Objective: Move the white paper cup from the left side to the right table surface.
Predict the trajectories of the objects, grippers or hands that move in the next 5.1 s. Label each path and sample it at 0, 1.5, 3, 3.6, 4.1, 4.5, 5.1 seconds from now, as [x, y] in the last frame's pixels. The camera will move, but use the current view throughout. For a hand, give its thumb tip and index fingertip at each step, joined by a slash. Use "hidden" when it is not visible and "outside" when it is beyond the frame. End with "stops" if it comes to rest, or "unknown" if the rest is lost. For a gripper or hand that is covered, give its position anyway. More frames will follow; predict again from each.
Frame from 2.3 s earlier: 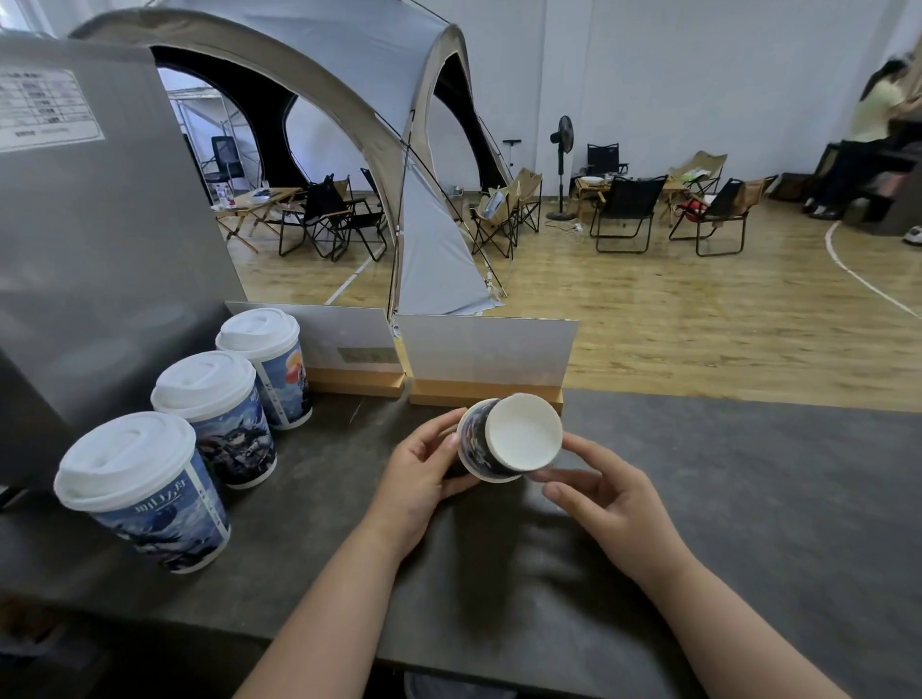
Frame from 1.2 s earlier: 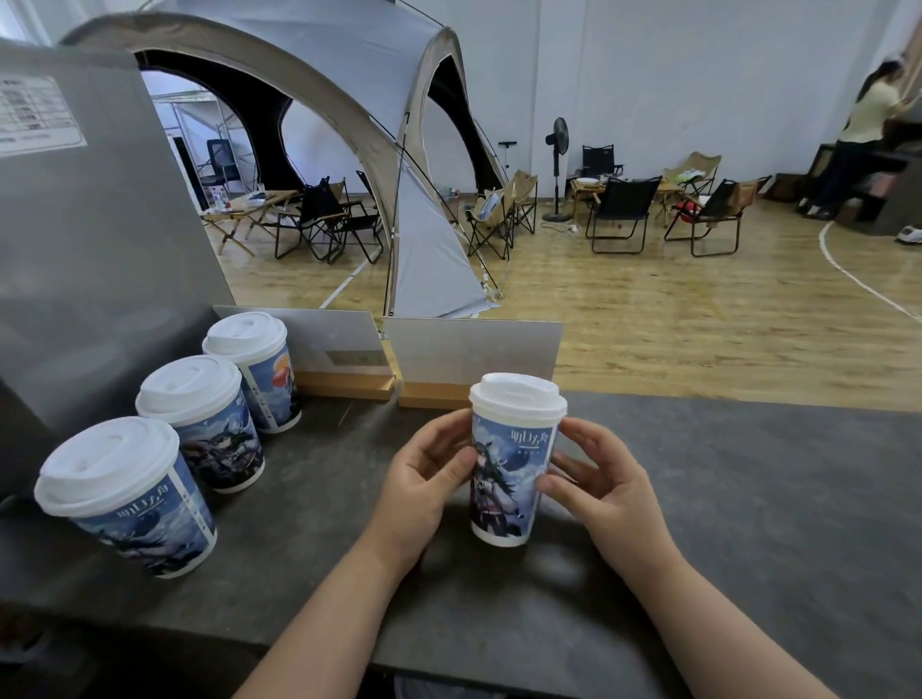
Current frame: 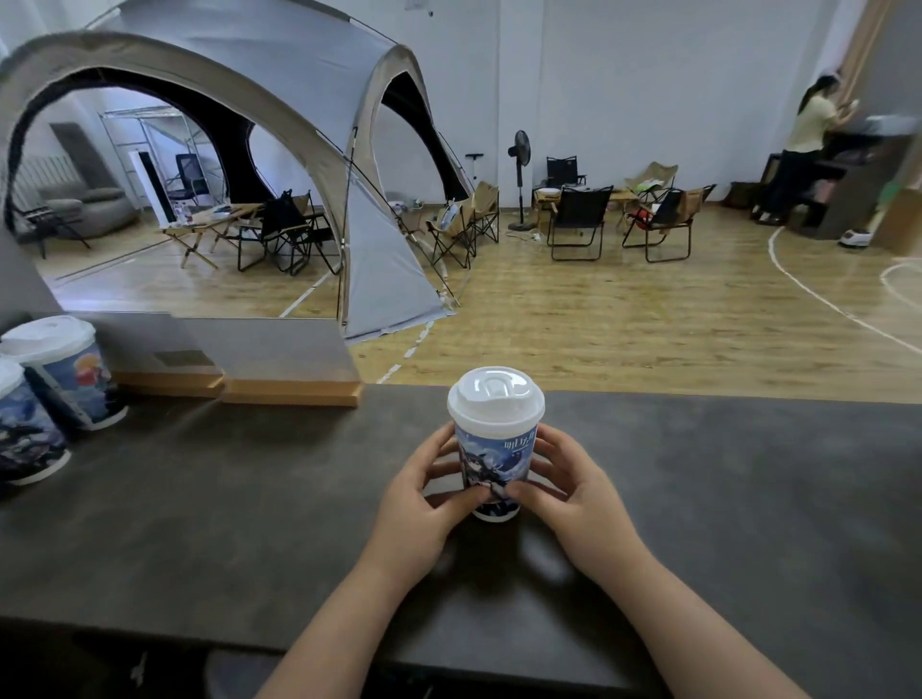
blue printed paper cup with white lid: [496, 441] outside hidden hidden hidden hidden hidden
blue printed paper cup with white lid: outside outside outside outside outside [121, 439] [342, 417]
left hand: [487, 493]/[460, 422] outside [476, 541]/[493, 520] outside outside [93, 484]/[87, 427] [289, 468]/[268, 399]
right hand: [508, 493]/[521, 432] outside [605, 543]/[607, 540] [81, 497]/[68, 483] outside [108, 507]/[145, 423] [346, 481]/[358, 412]

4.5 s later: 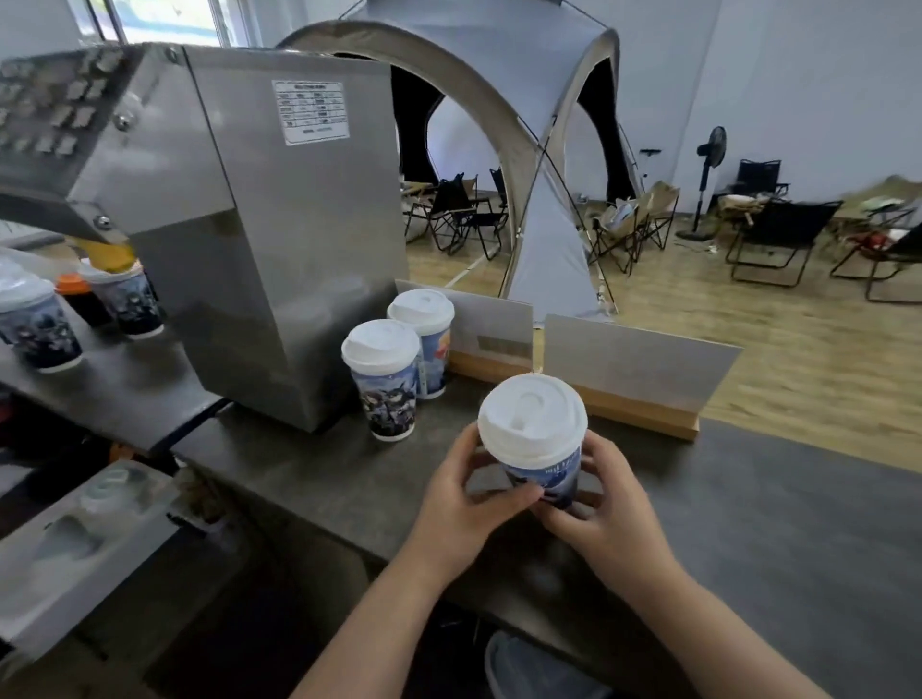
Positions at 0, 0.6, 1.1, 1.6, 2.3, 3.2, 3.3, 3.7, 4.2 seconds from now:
blue printed paper cup with white lid: [536, 440] [761, 474] [760, 495] [751, 483] [740, 498] [738, 501] [740, 495] stops
left hand: [540, 489]/[506, 419] [755, 534]/[688, 434] [750, 502]/[688, 441] [714, 494]/[667, 447] [701, 499]/[657, 443] [698, 501]/[652, 444] [715, 497]/[657, 445] [717, 494]/[656, 442] [714, 490]/[649, 438]
right hand: [528, 509]/[558, 428] [764, 552]/[806, 478] [782, 560]/[797, 478] [802, 541]/[821, 466] [816, 519]/[808, 470] [797, 527]/[796, 482] [802, 545]/[805, 487] stops

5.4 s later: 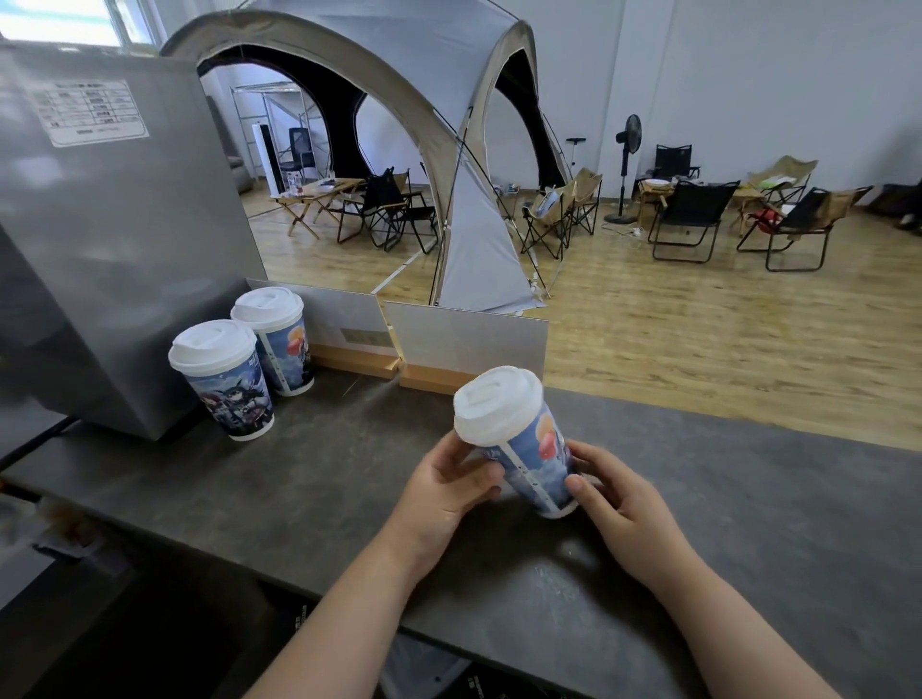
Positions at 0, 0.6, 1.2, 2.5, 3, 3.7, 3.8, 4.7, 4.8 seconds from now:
blue printed paper cup with white lid: [519, 441] [679, 494] [752, 501] outside outside outside outside outside outside
left hand: [511, 473]/[499, 432] [614, 512]/[600, 456] [674, 527]/[663, 465] outside outside outside outside outside outside
right hand: [568, 483]/[556, 447] [690, 507]/[681, 456] [743, 547]/[743, 488] outside outside outside outside outside outside

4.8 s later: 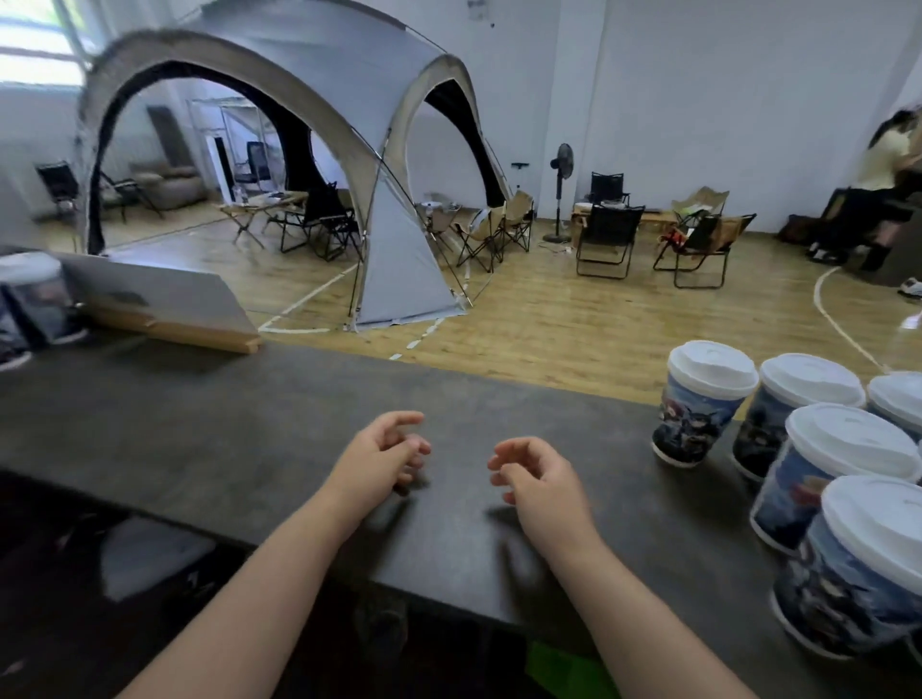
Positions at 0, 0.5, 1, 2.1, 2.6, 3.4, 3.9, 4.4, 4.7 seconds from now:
blue printed paper cup with white lid: [7, 339] [7, 339] [33, 337] [254, 363] [269, 376] [283, 374] [275, 380] [278, 378] [283, 374]
left hand: [412, 444]/[422, 423] [80, 383]/[98, 369] outside [157, 348]/[179, 313] [165, 328]/[210, 330] [180, 345]/[213, 333] [178, 342]/[214, 338] [182, 343]/[209, 336] [172, 338]/[212, 336]
right hand: [509, 473]/[495, 458] [194, 401]/[174, 391] [35, 365]/[39, 339] [176, 384]/[209, 335] [191, 390]/[230, 350] [224, 367]/[256, 348] [217, 372]/[251, 347] [219, 366]/[257, 345] [220, 372]/[260, 347]

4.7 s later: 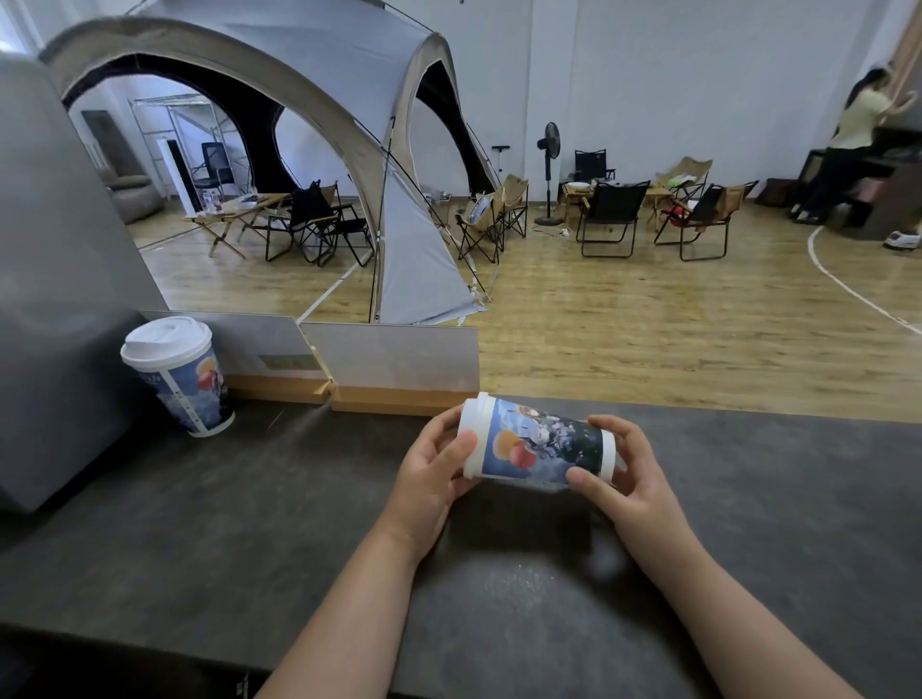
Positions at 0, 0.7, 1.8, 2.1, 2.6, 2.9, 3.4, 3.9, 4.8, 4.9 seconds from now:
blue printed paper cup with white lid: [537, 442] [527, 444] [523, 447] [521, 447] [531, 442] [548, 444] [539, 429] [554, 422] [671, 461] [717, 463]
left hand: [480, 433]/[476, 412] [481, 433]/[471, 411] [479, 434]/[472, 406] [478, 433]/[473, 407] [471, 424]/[486, 416] [478, 431]/[499, 434] [495, 447]/[503, 417] [508, 456]/[510, 425] [618, 476]/[580, 415] [646, 482]/[616, 424]
right hand: [564, 474]/[586, 427] [569, 475]/[580, 431] [565, 476]/[575, 435] [560, 480]/[573, 431] [578, 483]/[582, 428] [563, 491]/[593, 418] [565, 466]/[575, 418] [579, 455]/[584, 420] [654, 482]/[662, 421] [697, 491]/[695, 434]

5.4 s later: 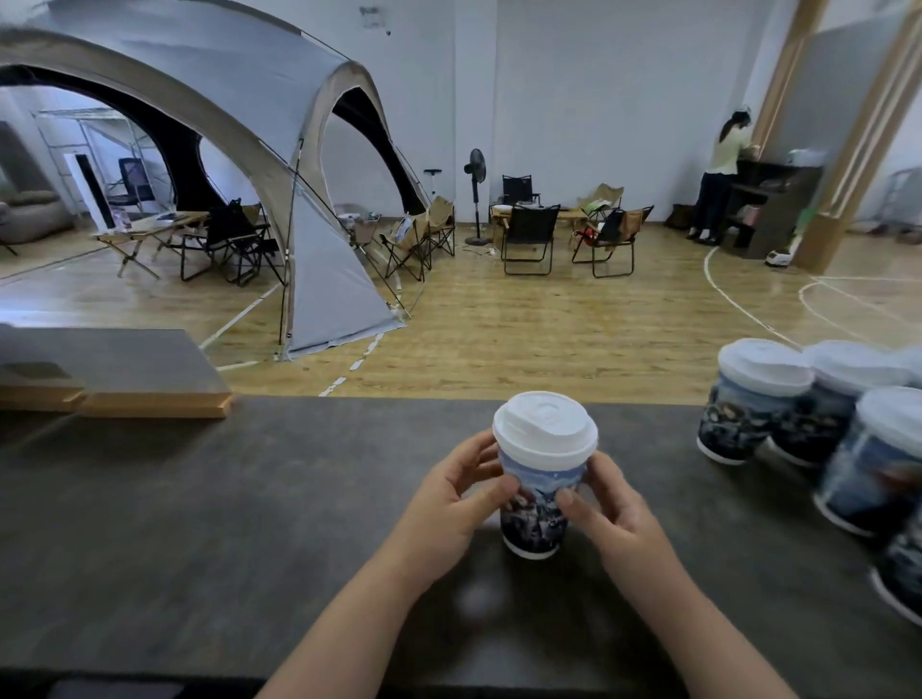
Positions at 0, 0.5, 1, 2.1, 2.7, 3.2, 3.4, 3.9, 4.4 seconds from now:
blue printed paper cup with white lid: [540, 474] [808, 488] [848, 455] [838, 463] [805, 471] hidden hidden hidden hidden
left hand: [519, 481]/[508, 433] [742, 511]/[715, 443] [775, 492]/[761, 430] [758, 507]/[748, 444] [402, 469]/[414, 452] outside outside outside outside
right hand: [550, 496]/[553, 446] [768, 536]/[785, 451] [791, 500]/[831, 448] [800, 531]/[833, 481] [491, 513]/[485, 505] [36, 501]/[38, 480] outside outside outside/[2, 385]

